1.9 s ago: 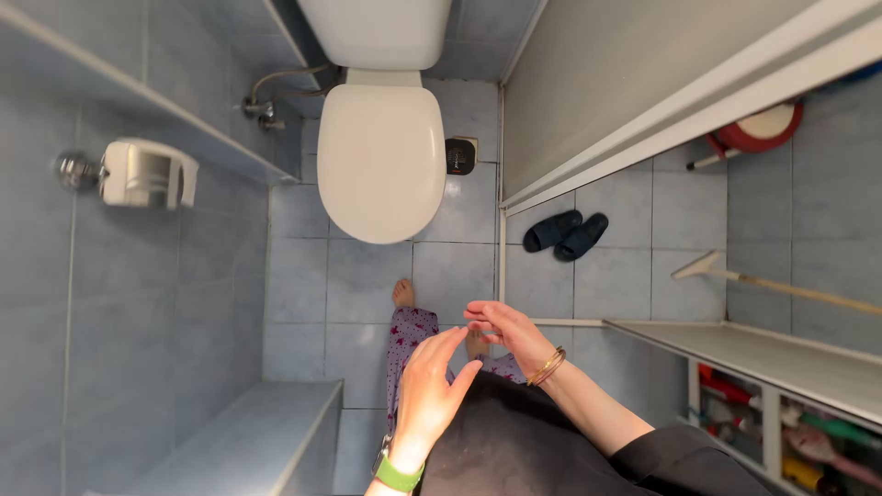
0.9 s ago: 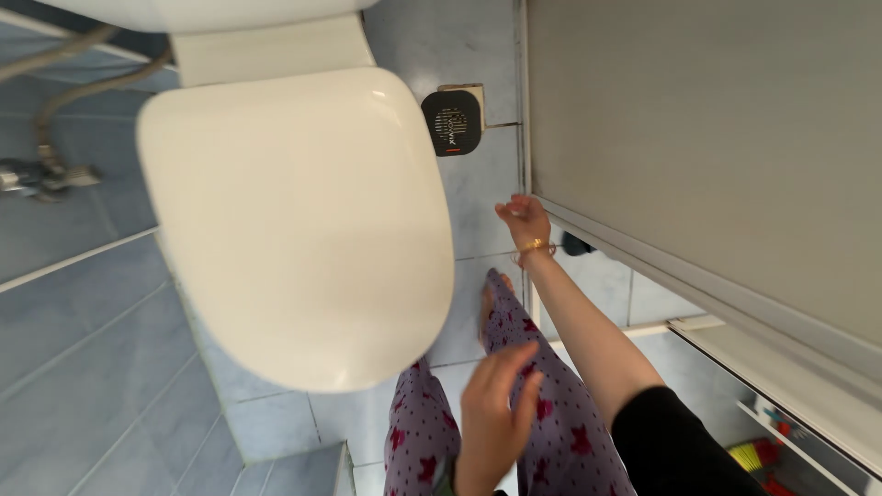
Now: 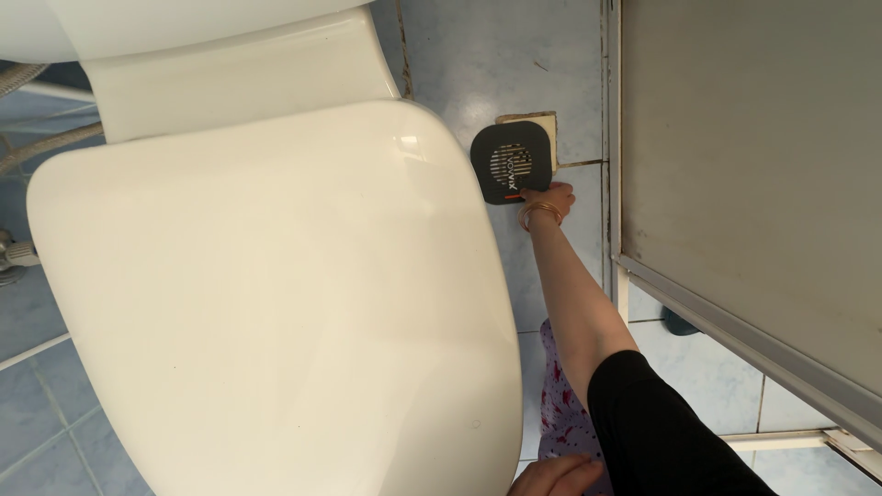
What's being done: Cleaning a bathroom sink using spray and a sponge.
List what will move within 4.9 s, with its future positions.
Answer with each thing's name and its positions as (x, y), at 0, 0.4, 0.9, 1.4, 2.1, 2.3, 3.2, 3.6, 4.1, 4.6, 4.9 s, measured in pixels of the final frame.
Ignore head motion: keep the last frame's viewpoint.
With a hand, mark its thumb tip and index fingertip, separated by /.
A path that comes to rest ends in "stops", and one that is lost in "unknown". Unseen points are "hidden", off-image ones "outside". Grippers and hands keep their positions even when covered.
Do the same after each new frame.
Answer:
dark grey square drain cover: (511, 163) (522, 158) outside hidden outside outside outside outside outside outside outside
left hand: (599, 485)/(592, 459) outside outside unknown
right hand: (522, 192)/(556, 187) (543, 190)/(551, 184) unknown

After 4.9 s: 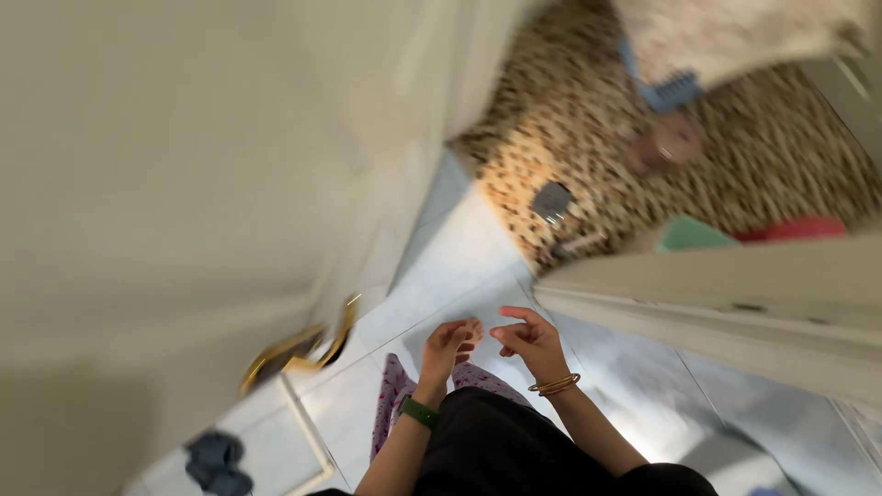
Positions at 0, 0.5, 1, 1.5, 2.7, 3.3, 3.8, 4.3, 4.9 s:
white panelled door with brass handle: (248, 207) (248, 207) (248, 207) (358, 247) (566, 322) (410, 26) stops
red-handled broom: (334, 270) (334, 270) (334, 270) (334, 270) (334, 270) (334, 270) (334, 270) (257, 145) (265, 153)
pair of flat mops with metal handles: hidden hidden hidden hidden (281, 132) (281, 132) (281, 132) (243, 114) (246, 121)
left hand: (461, 330)/(465, 323) outside/(325, 482) outside outside outside (262, 474)/(260, 452) (227, 241)/(219, 227) (170, 156)/(151, 154) (152, 121)/(147, 125)
right hand: (502, 332)/(501, 313) outside outside (322, 378)/(305, 342) (441, 374)/(502, 354) (377, 423)/(390, 414) (198, 152)/(199, 130) (185, 127)/(172, 81) (199, 132)/(170, 90)

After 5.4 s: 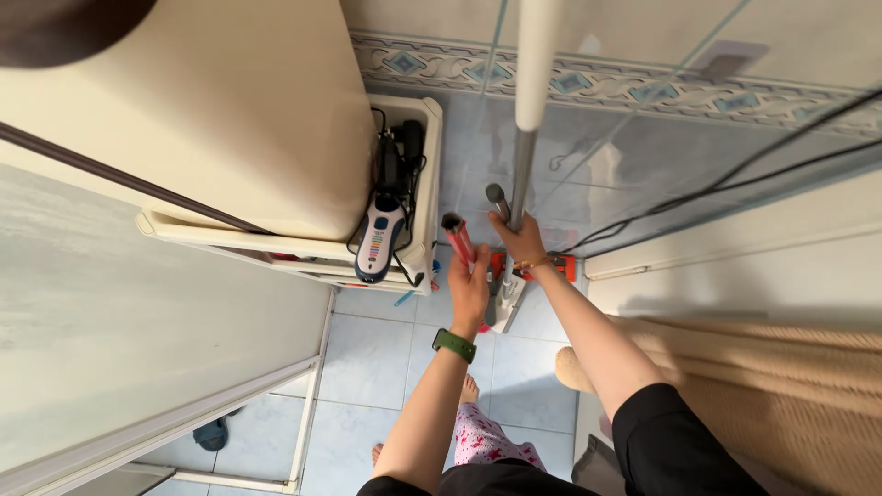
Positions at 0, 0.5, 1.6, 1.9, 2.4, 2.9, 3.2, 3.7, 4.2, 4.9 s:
red-handled broom: (467, 255) (447, 343) outside outside outside outside outside outside outside outside
pair of flat mops with metal handles: (513, 220) (549, 290) (331, 465) outside outside outside outside outside outside outside
left hand: (485, 248)/(483, 251) (454, 374)/(455, 387) outside outside outside unknown
right hand: (492, 214)/(502, 220) (513, 306)/(522, 323) outside outside outside outside outside outside outside outside

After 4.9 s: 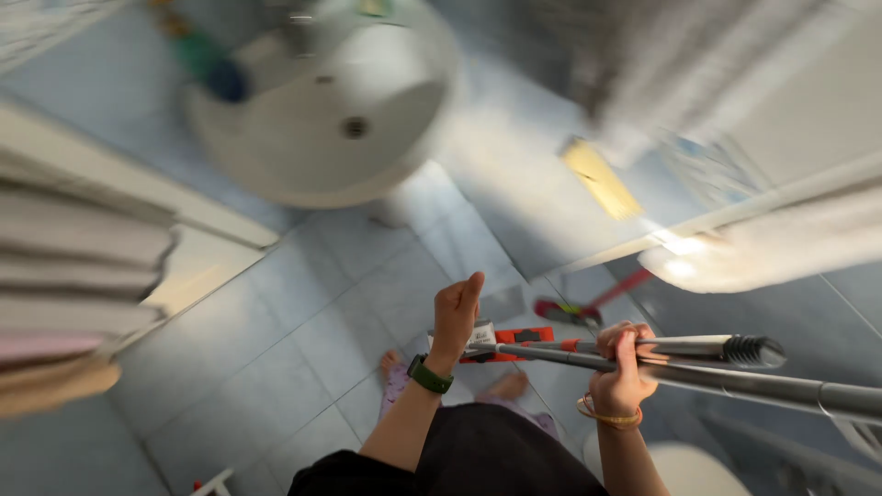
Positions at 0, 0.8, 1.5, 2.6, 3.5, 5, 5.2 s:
white panelled door with brass handle: (165, 269) (165, 269) outside outside outside stops
pair of flat mops with metal handles: (641, 360) (201, 248) (120, 186) (19, 229) outside outside outside
left hand: (477, 276)/(465, 312) (10, 209)/outside outside (68, 366)/(18, 421) outside outside outside
right hand: (623, 332)/(621, 348) (202, 249)/(201, 247) (122, 208)/(126, 206) (26, 251)/(50, 258) outside outside outside

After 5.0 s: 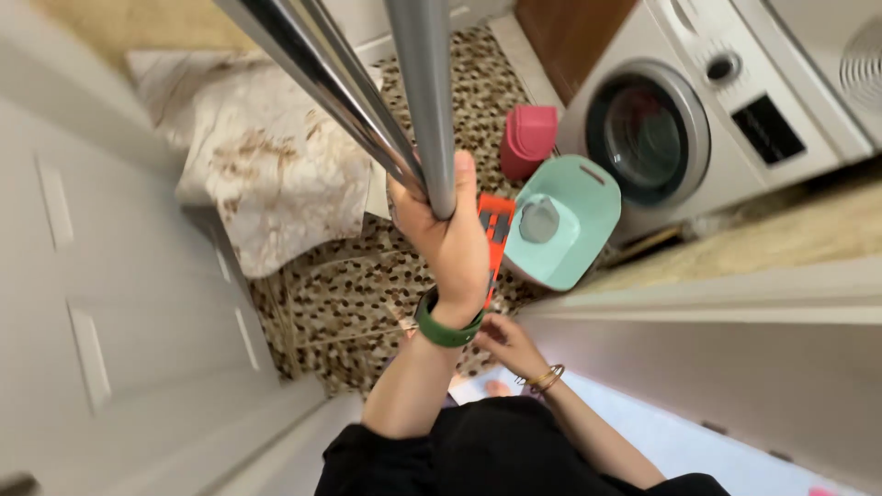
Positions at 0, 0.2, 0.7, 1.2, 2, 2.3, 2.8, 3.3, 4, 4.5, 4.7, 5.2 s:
pair of flat mops with metal handles: (427, 186) (423, 76) outside outside (648, 40) (688, 100) (702, 168) (724, 157) (729, 137) (729, 137) (729, 137) hidden
left hand: (463, 157)/(445, 158) (462, 35)/(409, 7) outside outside (633, 68)/(633, 54) (674, 124)/(675, 115) (692, 188)/(695, 177) (713, 172)/(708, 165) (656, 218)/(656, 210) (655, 387)/(653, 396) outside outside
right hand: (476, 338)/(473, 331) (457, 309)/(457, 302) (501, 243)/(500, 237) (533, 196)/(532, 195) (586, 92)/(589, 97) (605, 125)/(607, 130) (620, 186)/(623, 191) (612, 207)/(612, 212) (629, 210)/(630, 213) (626, 411)/(632, 407) outside outside

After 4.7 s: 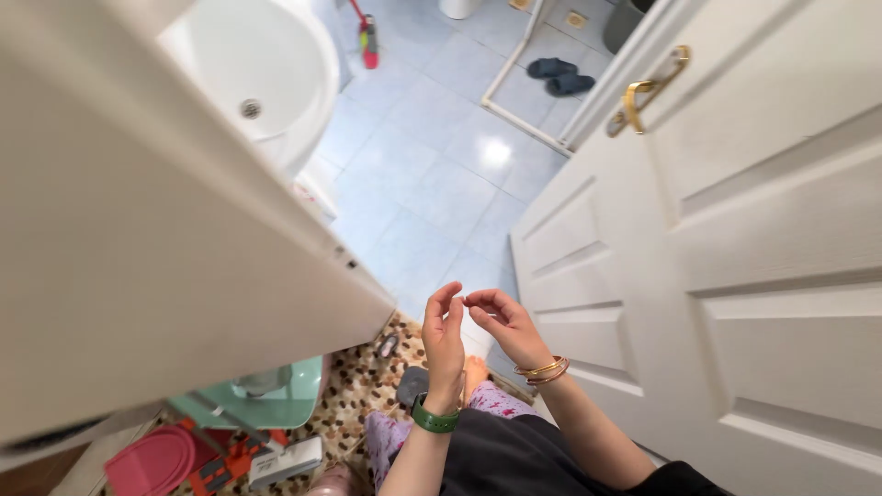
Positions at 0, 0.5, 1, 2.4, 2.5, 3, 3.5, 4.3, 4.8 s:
left hand: (454, 302)/(456, 288) (530, 190)/(529, 183) outside/(504, 0) outside outside outside outside outside outside
right hand: (476, 311)/(469, 300) (547, 223)/(542, 212) (504, 40)/(502, 38) outside outside outside outside outside outside

